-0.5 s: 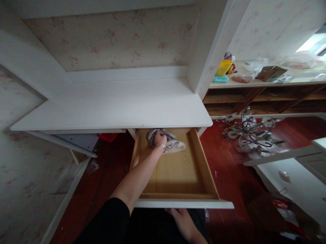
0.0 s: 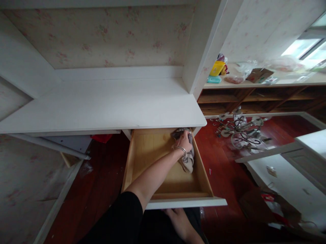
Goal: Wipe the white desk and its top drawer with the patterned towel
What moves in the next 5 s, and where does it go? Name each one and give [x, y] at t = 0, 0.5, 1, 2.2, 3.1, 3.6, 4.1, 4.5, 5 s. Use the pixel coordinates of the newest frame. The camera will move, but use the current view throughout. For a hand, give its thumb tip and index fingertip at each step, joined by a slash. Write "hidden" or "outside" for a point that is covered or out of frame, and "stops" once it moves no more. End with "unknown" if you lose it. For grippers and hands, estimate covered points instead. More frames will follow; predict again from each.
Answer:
grey and cream patterned towel: [185, 152] [191, 163] [189, 185] [142, 146] [141, 160] [159, 169] [154, 170] [151, 171] [152, 153]
left hand: [189, 145]/[188, 134] [195, 158]/[189, 147] [179, 184]/[192, 182] [138, 147]/[141, 148] [139, 152]/[146, 152] [149, 161]/[161, 157] [137, 158]/[150, 151] [146, 155]/[151, 149] [138, 163]/[146, 148]
right hand: [165, 206]/[160, 207] [164, 206]/[161, 208] [165, 205]/[162, 211] [166, 207]/[162, 214] [165, 207]/[162, 211] [173, 202]/[171, 184] [177, 170]/[175, 161] [174, 164]/[179, 153] [163, 164]/[169, 151]

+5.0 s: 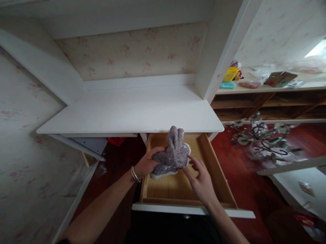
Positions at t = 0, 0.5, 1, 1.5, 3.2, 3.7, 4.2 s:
grey and cream patterned towel: [172, 155] [171, 162] [171, 148] [198, 152] [170, 139] [197, 150] [215, 176]
left hand: [159, 164]/[165, 151] [177, 167]/[172, 150] [166, 140]/[162, 136] [203, 149]/[203, 135] [170, 144]/[171, 137] [202, 146]/[199, 140] [211, 188]/[217, 182]
right hand: [184, 167]/[187, 155] [167, 181]/[166, 164] [220, 213]/[212, 206] [258, 222]/[261, 214] [246, 213]/[241, 210] stops

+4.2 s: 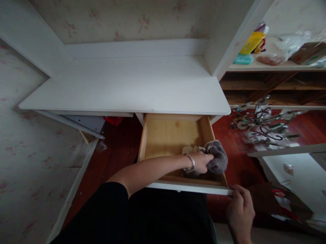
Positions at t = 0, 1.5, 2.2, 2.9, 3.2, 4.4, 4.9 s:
grey and cream patterned towel: [211, 159] [153, 127] [147, 125] [159, 173] [234, 191] [226, 177] [150, 167]
left hand: [205, 169]/[212, 164] [144, 130]/[154, 124] [137, 133]/[148, 125] [152, 183]/[168, 179] [218, 192]/[238, 184] [209, 181]/[227, 181] [143, 175]/[149, 179]
right hand: [236, 192]/[231, 188] [235, 192]/[230, 187] [235, 192]/[230, 187] [235, 191]/[230, 186] [234, 195]/[230, 191] [238, 194]/[244, 193] [236, 193]/[239, 191]

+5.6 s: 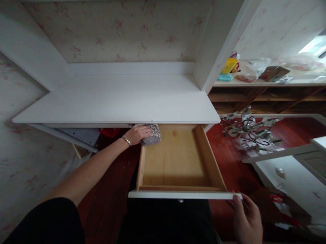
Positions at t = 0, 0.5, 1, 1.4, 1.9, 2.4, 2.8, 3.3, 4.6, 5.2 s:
grey and cream patterned towel: [150, 134] [140, 178] [186, 186] [205, 177] [123, 170] [123, 177] [139, 177] [150, 142] [177, 139] [169, 130]
wooden drawer with white front: [178, 162] [178, 162] [179, 154] [176, 151] [178, 149] [177, 136] [172, 131] stops
left hand: [144, 136]/[153, 136] [116, 190]/[140, 176] [203, 206]/[211, 195] [221, 199]/[226, 192] [110, 185]/[111, 168] [120, 176]/[111, 171] [132, 171]/[127, 165] [147, 137]/[141, 134] [172, 135]/[170, 135] [165, 124]/[162, 123]
right hand: [235, 197]/[237, 194] [234, 196]/[237, 193] [232, 184]/[233, 183] [222, 193]/[220, 190] [190, 175]/[187, 173] [183, 140]/[182, 141] [179, 129]/[178, 128] [205, 104]/[208, 105] [206, 106]/[208, 106] [205, 107]/[208, 107]

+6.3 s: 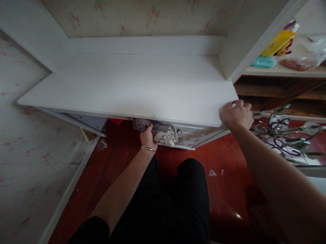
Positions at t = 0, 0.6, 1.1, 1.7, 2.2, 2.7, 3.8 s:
grey and cream patterned towel: [158, 131] [217, 141] [173, 140] [149, 155] [163, 139] [162, 110] [158, 55]
left hand: [153, 124]/[151, 122] [213, 133]/[211, 133] [170, 133]/[168, 132] [146, 146]/[145, 142] [160, 129]/[161, 124] [143, 93]/[143, 100] [67, 35]/[71, 32]
right hand: [230, 104]/[233, 105] [231, 103]/[232, 104] [231, 103]/[232, 104] [232, 102]/[233, 104] [186, 137]/[187, 123] [213, 62]/[208, 79] [317, 7]/[295, 21]

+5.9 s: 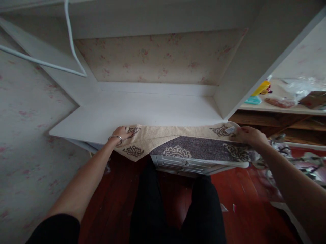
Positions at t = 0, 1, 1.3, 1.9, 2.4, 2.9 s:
grey and cream patterned towel: [178, 142] [181, 152] [191, 149] [197, 168] [177, 132] [176, 112]
left hand: [134, 133]/[128, 130] [175, 133]/[172, 126] [175, 135]/[172, 133] [142, 117]/[148, 116] [155, 95]/[152, 91] [151, 90]/[149, 83]
right hand: [235, 130]/[238, 130] [225, 178]/[225, 171] [196, 168]/[201, 169] [266, 188]/[287, 175] [215, 102]/[220, 94] [212, 93]/[214, 89]

